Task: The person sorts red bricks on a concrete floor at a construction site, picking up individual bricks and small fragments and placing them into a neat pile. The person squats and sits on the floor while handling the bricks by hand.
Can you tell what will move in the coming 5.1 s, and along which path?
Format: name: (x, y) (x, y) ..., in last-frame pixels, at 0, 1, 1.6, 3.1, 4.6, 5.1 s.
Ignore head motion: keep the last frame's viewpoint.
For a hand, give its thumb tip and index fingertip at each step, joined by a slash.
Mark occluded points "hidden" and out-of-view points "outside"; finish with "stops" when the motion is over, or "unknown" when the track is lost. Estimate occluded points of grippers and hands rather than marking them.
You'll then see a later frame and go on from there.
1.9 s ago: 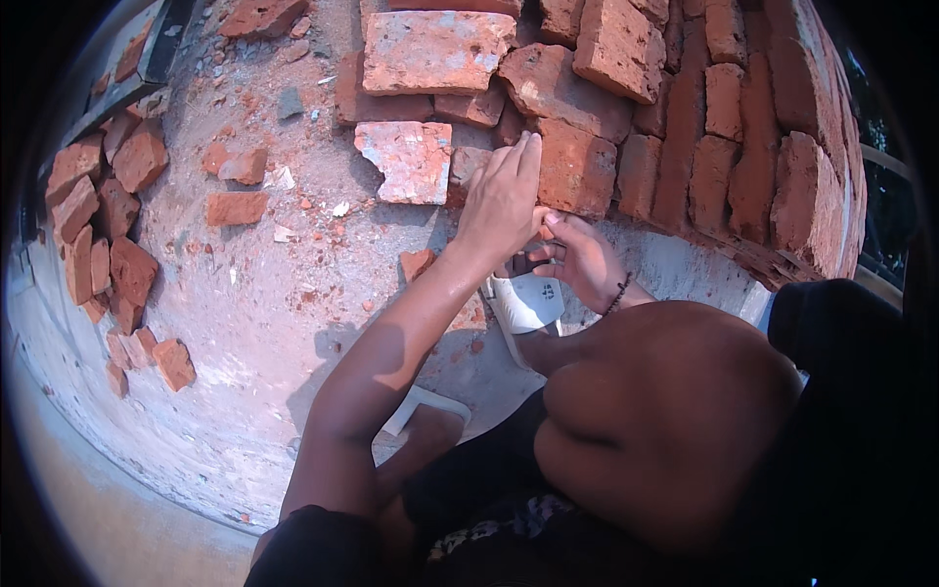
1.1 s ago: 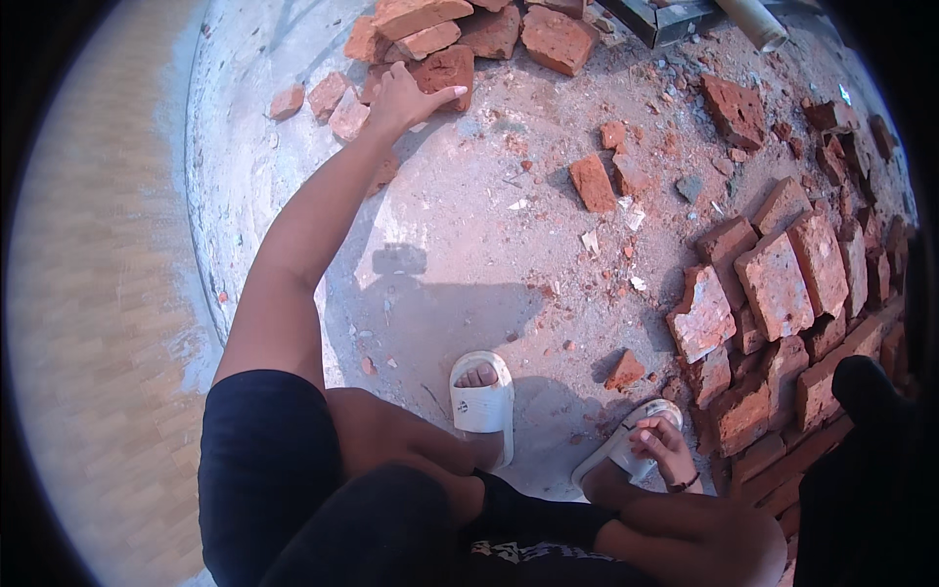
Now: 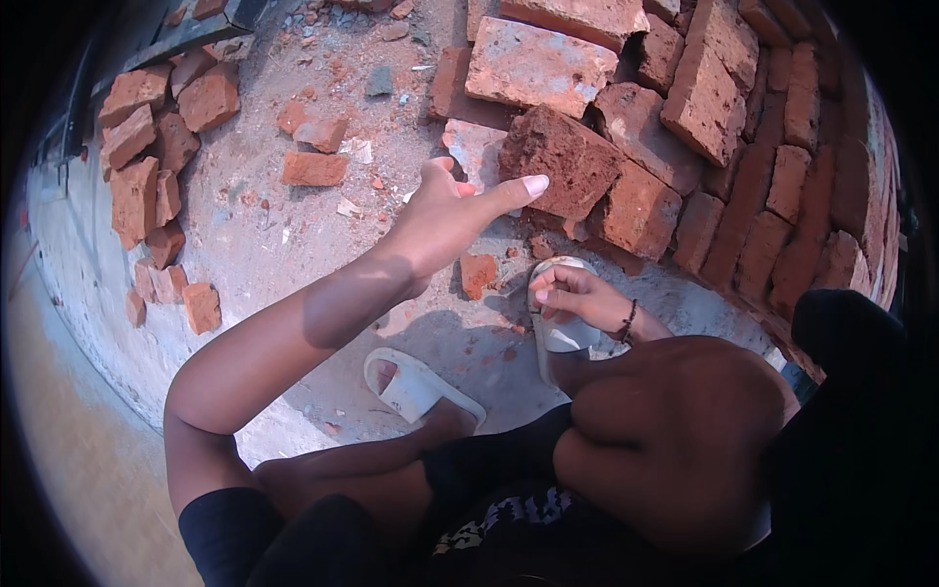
long orange-red brick: (134, 198) (134, 198) (142, 176) (669, 188) (663, 196) (663, 196)
reddish-brown broken brick: (128, 135) (128, 135) (128, 135) (128, 135) (154, 132) outside
left hand: (534, 189)/(462, 159) (534, 205)/(506, 131) (165, 182)/(111, 174) (638, 235)/(655, 148) (177, 109)/(135, 133) outside
right hand: (538, 294)/(535, 289) (554, 206)/(559, 145) (539, 264)/(531, 215) (509, 352)/(513, 337) (510, 332)/(513, 319) (501, 322)/(503, 317)

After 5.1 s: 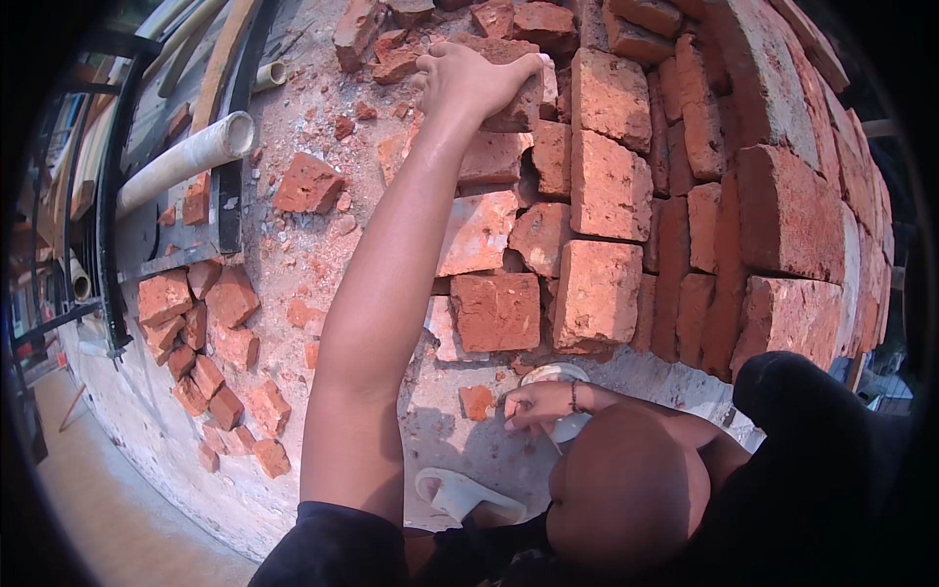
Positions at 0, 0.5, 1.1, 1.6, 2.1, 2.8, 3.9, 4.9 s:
reddish-brown broken brick: (509, 76) (534, 75) (554, 84) (536, 74) (536, 74) (536, 74) (560, 67) (539, 71)
wide orange broken brick: (164, 295) (164, 295) (164, 295) (155, 303) (176, 287) (520, 160) (540, 171) (540, 171)
left hand: (538, 72)/(440, 59) (561, 112)/(503, 43) (571, 115)/(531, 50) (165, 275)/(157, 288) (169, 290)/(162, 299) (506, 203)/(458, 185) (552, 63)/(508, 28) (165, 337)/(162, 355)
right hand: (507, 430)/(513, 422) (502, 428)/(497, 421) (514, 415)/(505, 411) (526, 394)/(530, 388) (501, 414)/(504, 405) (491, 424)/(491, 413) (518, 422)/(521, 416) (517, 435)/(527, 432)

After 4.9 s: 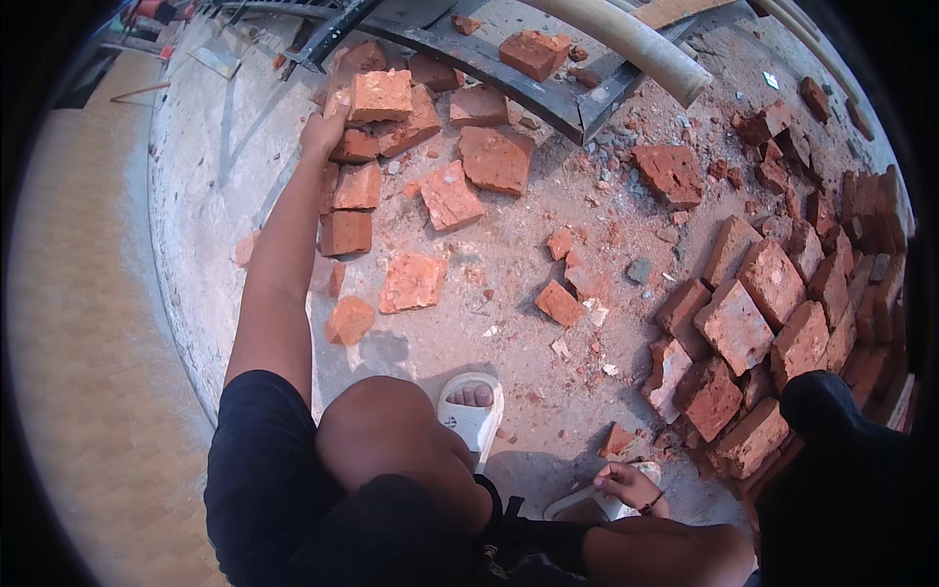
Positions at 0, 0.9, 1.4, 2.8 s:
pale orange jagged brick: (339, 107) (618, 451) (733, 411) (749, 390)
left hand: (345, 108)/(315, 120) (632, 436)/(635, 394) (723, 387)/(751, 338) (400, 156)/(383, 114)
right hand: (596, 483)/(598, 484) (622, 493)/(632, 416) (693, 463)/(680, 450) (612, 465)/(613, 447)

